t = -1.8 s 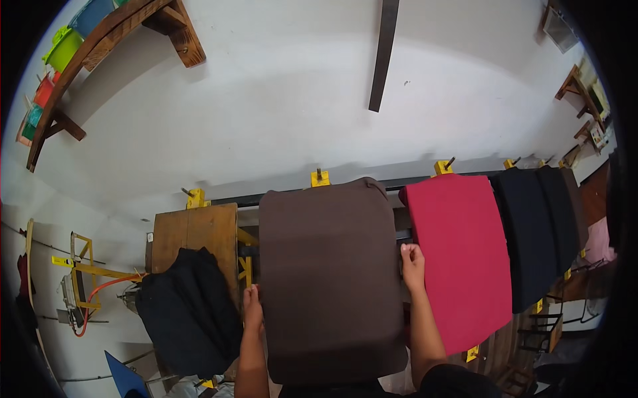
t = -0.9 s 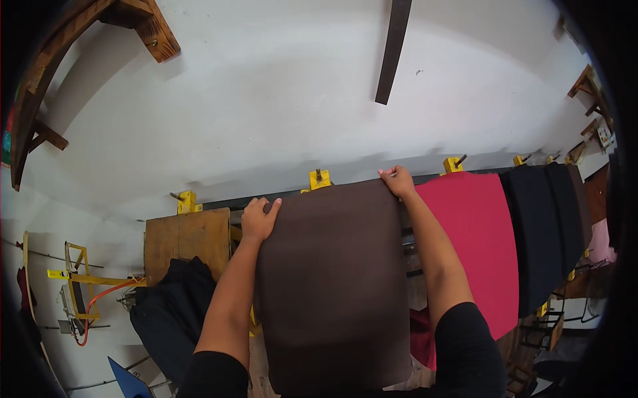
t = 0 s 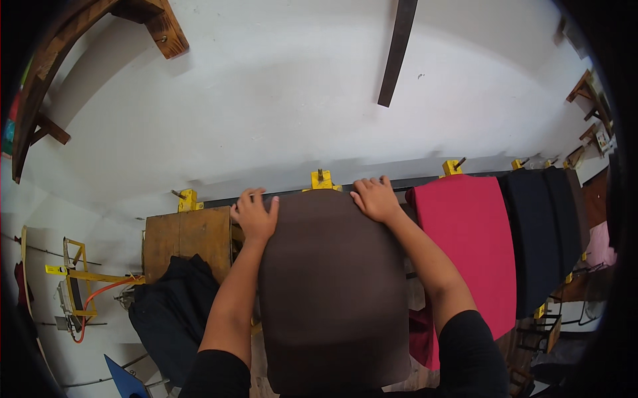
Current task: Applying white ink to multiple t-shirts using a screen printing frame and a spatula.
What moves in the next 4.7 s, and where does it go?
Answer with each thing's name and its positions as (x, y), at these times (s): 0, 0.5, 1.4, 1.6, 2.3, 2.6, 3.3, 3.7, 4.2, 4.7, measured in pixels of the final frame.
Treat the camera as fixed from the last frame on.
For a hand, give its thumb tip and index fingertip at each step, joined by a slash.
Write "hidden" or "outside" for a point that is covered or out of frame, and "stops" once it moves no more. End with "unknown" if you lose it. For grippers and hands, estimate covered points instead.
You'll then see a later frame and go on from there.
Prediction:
brown t-shirt: (334, 287) (333, 286) (336, 287) (335, 290) (334, 301) stops
left hand: (268, 197)/(253, 193) (293, 200)/(278, 208) (305, 204)/(290, 200) (305, 208)/(289, 198) (328, 391)/(331, 371) (331, 391)/(333, 368) outside (396, 359)/(399, 359) (444, 350)/(442, 348) (431, 358)/(417, 360)
right hand: (351, 194)/(365, 190) (345, 188)/(358, 196) (346, 195)/(357, 186) (347, 197)/(359, 186) (356, 390)/(347, 379) (355, 387)/(347, 374) (402, 391)/(402, 381) (483, 383)/(477, 387) (502, 369)/(496, 373) (526, 363)/(521, 369)

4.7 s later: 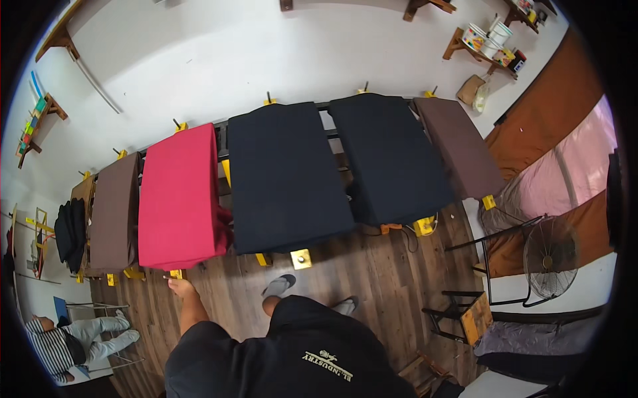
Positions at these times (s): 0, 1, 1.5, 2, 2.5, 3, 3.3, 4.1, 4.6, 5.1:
left hand: (169, 275)/(170, 279) (312, 260)/(304, 257) (309, 251)/(304, 259) (300, 244)/(297, 254) (303, 251)/(297, 253) (303, 248)/(297, 259) (302, 243)/(297, 253) (306, 245)/(298, 255) (304, 252)/(297, 256) (306, 255)/(292, 259)
right hand: (394, 355)/(387, 362) (365, 320)/(368, 317) (373, 322)/(373, 326) (418, 287)/(417, 286) (425, 211)/(426, 210) (428, 213)/(433, 220) (429, 210)/(435, 211) (346, 232)/(348, 229) (318, 207)/(321, 197) (315, 199)/(318, 191)

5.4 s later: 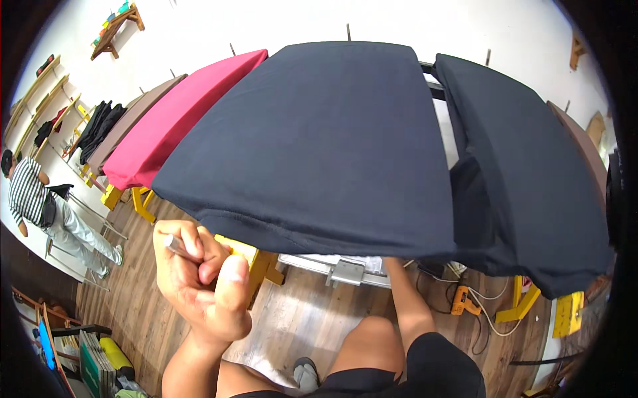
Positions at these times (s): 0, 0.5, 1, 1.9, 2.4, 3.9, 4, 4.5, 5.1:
aluminium screen printing frame: (334, 264) (334, 264) (334, 264) (334, 264) (355, 253) (460, 376) (462, 379) (458, 369) (465, 364)
left hand: (232, 257)/(195, 245) (223, 230)/(201, 237) (238, 238)/(210, 239) (228, 240)/(201, 238) (240, 245)/(204, 241) (233, 254)/(217, 235) (234, 262)/(216, 235) (255, 275)/(215, 232) (238, 255)/(215, 220)
right hand: (382, 238)/(391, 227) (461, 293)/(457, 290) (418, 361)/(413, 365) (392, 255)/(394, 265) (389, 254)/(395, 265) outside outside outside outside

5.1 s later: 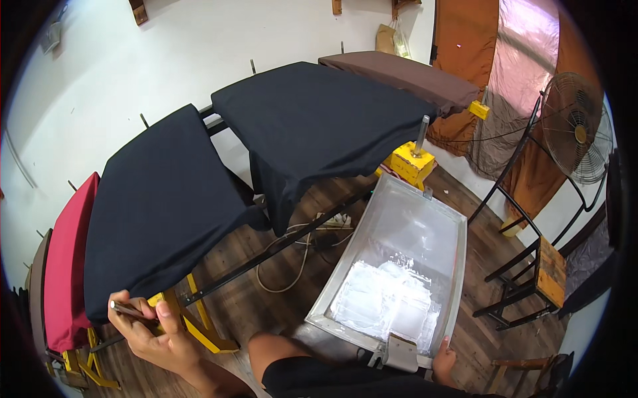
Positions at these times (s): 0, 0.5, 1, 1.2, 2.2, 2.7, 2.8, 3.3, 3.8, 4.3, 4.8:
aluminium screen printing frame: (399, 265) (401, 265) (418, 266) (423, 264) (540, 222) hidden hidden (522, 11) (426, 16) (403, 33) (406, 40)
left hand: (151, 298)/(130, 290) (156, 373)/(132, 369) (335, 284)/(334, 291) (348, 277)/(343, 288) (448, 261)/(434, 285) (530, 178)/(507, 218) (533, 151)/(515, 191) (460, 67)/(463, 96) (359, 73)/(372, 99) (364, 72)/(376, 91) (393, 71)/(401, 90)
right hand: (447, 337)/(439, 356) (446, 335)/(437, 353) (451, 344)/(444, 351) (453, 341)/(440, 355) (534, 354)/(521, 378) unknown

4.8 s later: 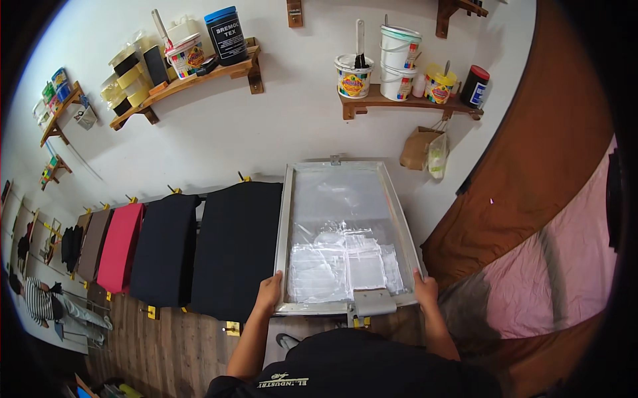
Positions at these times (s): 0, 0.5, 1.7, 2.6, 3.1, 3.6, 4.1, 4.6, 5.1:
aluminium screen printing frame: (342, 230) (347, 234) (349, 241) stops
left hand: (279, 272)/(287, 281) (283, 278)/(291, 288) (293, 285)/(292, 297) (297, 288)/(293, 301) (292, 302)/(306, 312) (284, 385)/(278, 384) (314, 339)/(316, 343) (321, 360)/(314, 358) (293, 348)/(296, 356)
right hand: (415, 269)/(419, 286) (419, 274)/(420, 291) (414, 276)/(416, 287) (413, 276)/(417, 286) (417, 282)/(423, 287) (393, 351)/(398, 354) (400, 323)/(404, 326) (437, 289)/(437, 295) (398, 334)/(402, 333)

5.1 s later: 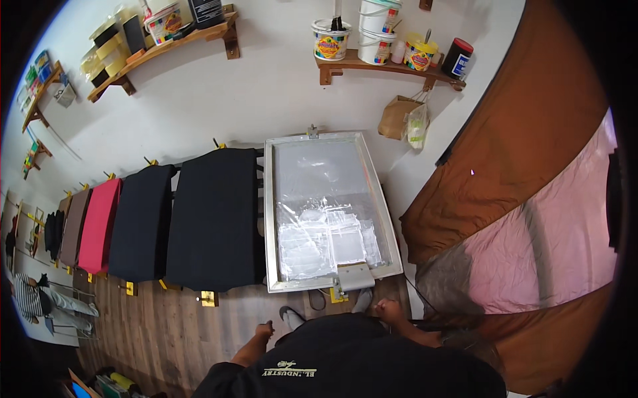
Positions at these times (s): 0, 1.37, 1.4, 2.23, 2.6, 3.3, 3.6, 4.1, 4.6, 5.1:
metal ink spatula (squeegee): (355, 278) (345, 254) (346, 253) (347, 255) (347, 256) (349, 242) (346, 234) (345, 245) (348, 255) (343, 228)
left hand: (272, 320)/(275, 329) (345, 267)/(340, 241) (345, 265)/(341, 241) (343, 260)/(339, 255) (346, 261)/(338, 256) (342, 250)/(339, 242) (338, 239)/(337, 235) (339, 248)/(336, 247) (341, 257)/(339, 255) (339, 232)/(337, 228)
right hand: (378, 304)/(381, 304) (356, 257)/(354, 250) (356, 257)/(354, 250) (358, 258)/(356, 253) (356, 260)/(354, 254) (354, 250)/(354, 242) (353, 238)/(350, 232) (353, 251)/(351, 246) (356, 257)/(353, 252) (351, 231)/(348, 227)

